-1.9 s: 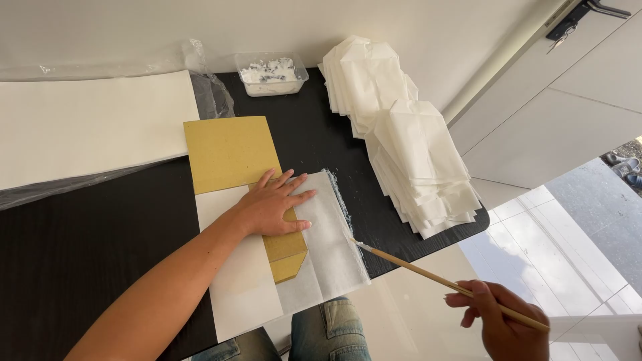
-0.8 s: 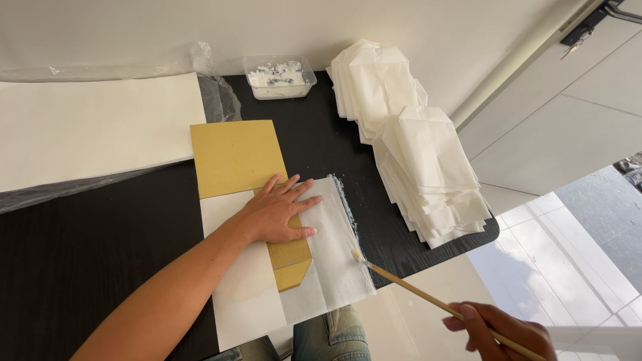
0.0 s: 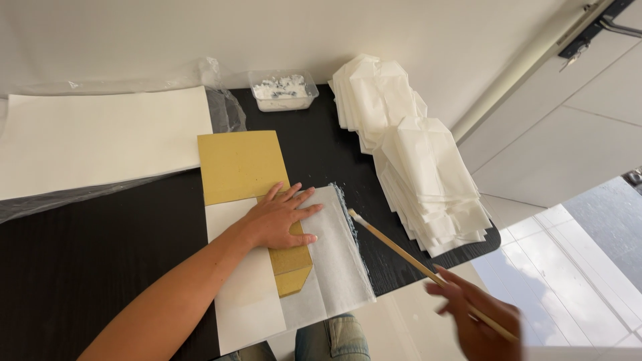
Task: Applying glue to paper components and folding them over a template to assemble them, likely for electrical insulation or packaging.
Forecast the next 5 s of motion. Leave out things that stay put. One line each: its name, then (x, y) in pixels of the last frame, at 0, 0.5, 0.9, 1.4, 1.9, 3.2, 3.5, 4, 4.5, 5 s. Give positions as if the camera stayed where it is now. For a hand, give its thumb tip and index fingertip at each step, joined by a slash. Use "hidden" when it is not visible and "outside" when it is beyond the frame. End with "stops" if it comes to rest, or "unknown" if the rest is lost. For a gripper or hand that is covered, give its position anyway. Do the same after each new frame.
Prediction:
wooden glue brush: (433, 276) (383, 235) (406, 270) (437, 315) (444, 333) (425, 292) (441, 316) (435, 353) (423, 174) (315, 95)
right hand: (450, 284)/(438, 273) (396, 243)/(387, 236) (421, 273)/(408, 270) (471, 319)/(452, 323) (579, 335)/(561, 321) (439, 293)/(425, 291) (462, 312)/(447, 318) (503, 339)/(485, 337) (437, 178)/(432, 180) (330, 89)/(325, 95)

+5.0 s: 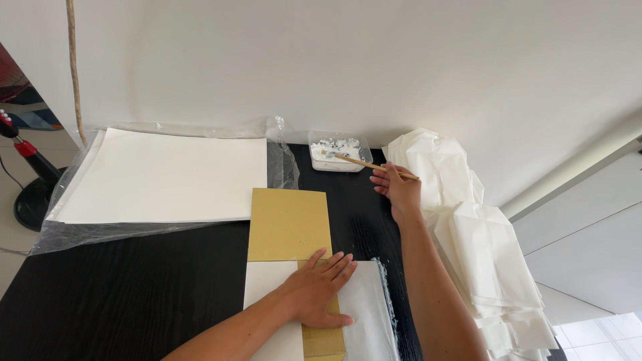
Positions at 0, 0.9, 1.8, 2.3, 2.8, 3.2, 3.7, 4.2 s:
white paper sheet: (321, 327) (320, 339) (321, 340) (324, 338) (324, 343) (330, 341) stops
left hand: (354, 322)/(358, 265) (354, 327)/(349, 260) (336, 274)/(337, 235) (335, 272)/(330, 229) (334, 268)/(328, 226) (336, 265)/(323, 219) (324, 252)/(315, 213) outside/(267, 289)
right hand: (388, 163)/(381, 166) (348, 268)/(351, 258) (345, 270)/(344, 250) (346, 264)/(349, 258) (335, 246)/(348, 240) (388, 277)/(371, 288) (420, 322)/(383, 315) (409, 306)/(375, 304)

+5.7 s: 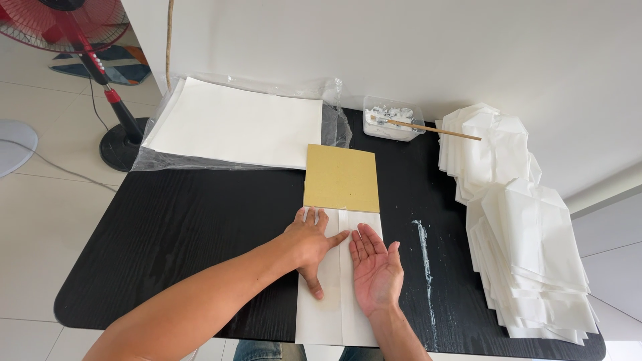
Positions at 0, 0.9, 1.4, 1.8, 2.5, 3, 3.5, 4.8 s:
left hand: (319, 303)/(351, 230) (317, 303)/(345, 228) (319, 301)/(345, 221) (320, 299)/(338, 214) (319, 298)/(336, 210) (319, 300)/(332, 211) (321, 300)/(332, 210) (333, 275)/(338, 224)
right hand: (398, 241)/(365, 226) (320, 349)/(336, 292) outside/(342, 295) (323, 330)/(341, 272) (327, 258)/(341, 216) (336, 261)/(342, 223) outside/(339, 312) (368, 334)/(375, 290)

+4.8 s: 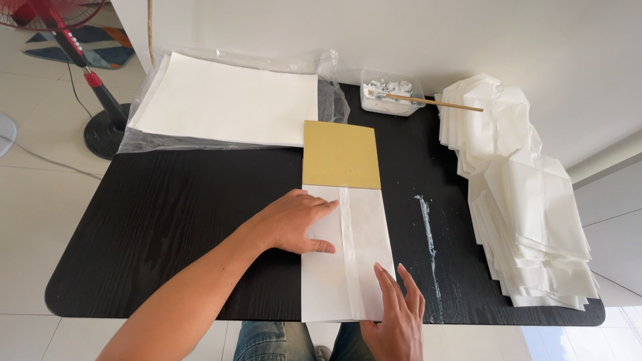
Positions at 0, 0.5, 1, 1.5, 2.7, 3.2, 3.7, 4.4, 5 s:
white paper sheet: (347, 252) (346, 248) (341, 234) (344, 225) stops
left hand: (334, 252)/(338, 202) (320, 270)/(351, 233) (331, 244)/(347, 208) (327, 222)/(329, 194) (334, 232)/(350, 222) (337, 236)/(347, 221) (342, 242)/(345, 214) (344, 257)/(345, 213) (345, 254)/(345, 215)
right hand: (371, 310)/(377, 266) (382, 300)/(375, 253) (364, 244)/(373, 217) (372, 242)/(374, 219) (366, 239)/(359, 211) (361, 242)/(356, 211) (351, 252)/(350, 205) (346, 264)/(350, 200) (346, 263)/(349, 202)

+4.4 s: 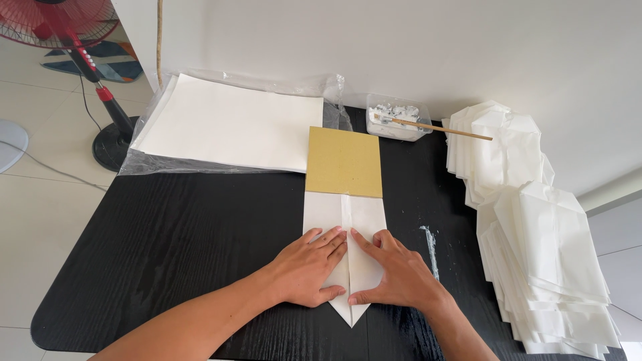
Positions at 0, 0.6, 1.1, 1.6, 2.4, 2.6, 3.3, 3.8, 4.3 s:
left hand: (346, 292)/(348, 243) (347, 289)/(348, 246) (346, 295)/(347, 244) (348, 314)/(346, 243) (352, 325)/(346, 241) (350, 323)/(347, 241) (338, 315)/(342, 236) (346, 331)/(345, 232) (327, 254)/(329, 227)
right hand: (348, 301)/(353, 231) (348, 299)/(352, 233) (343, 305)/(349, 232) (351, 328)/(346, 228) (352, 312)/(360, 229) (370, 297)/(371, 244) (352, 312)/(358, 238) (347, 328)/(345, 226) (359, 258)/(363, 227)

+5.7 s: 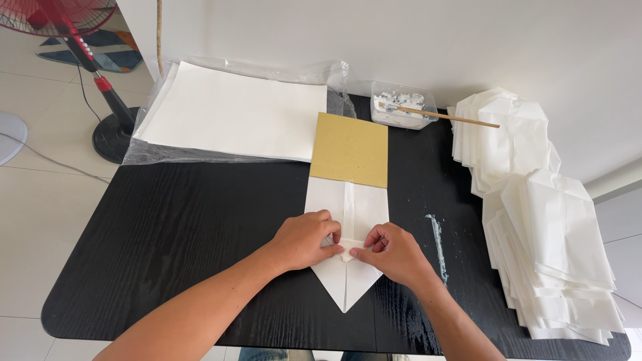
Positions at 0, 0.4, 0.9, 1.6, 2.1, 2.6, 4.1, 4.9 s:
white paper sheet: (347, 241) (347, 242) (347, 259) (340, 292) (338, 290) (340, 287) (350, 257) (358, 237)
yellow cardboard template: (350, 157) (350, 157) (353, 176) (336, 206) (336, 208) (336, 208) (352, 180) (364, 169)
left hand: (336, 250)/(333, 248) (338, 254)/(335, 246) (336, 351)/(344, 274) (321, 357)/(337, 334) (325, 355)/(320, 349) (338, 324)/(334, 293) (346, 286)/(334, 263) (351, 254)/(340, 252)
right hand: (357, 257)/(366, 252) (349, 263)/(364, 249) (332, 346)/(345, 278) outside/(349, 342) (355, 356)/(356, 351) (350, 330)/(362, 327) (368, 305)/(373, 288) (463, 116)/(452, 128)

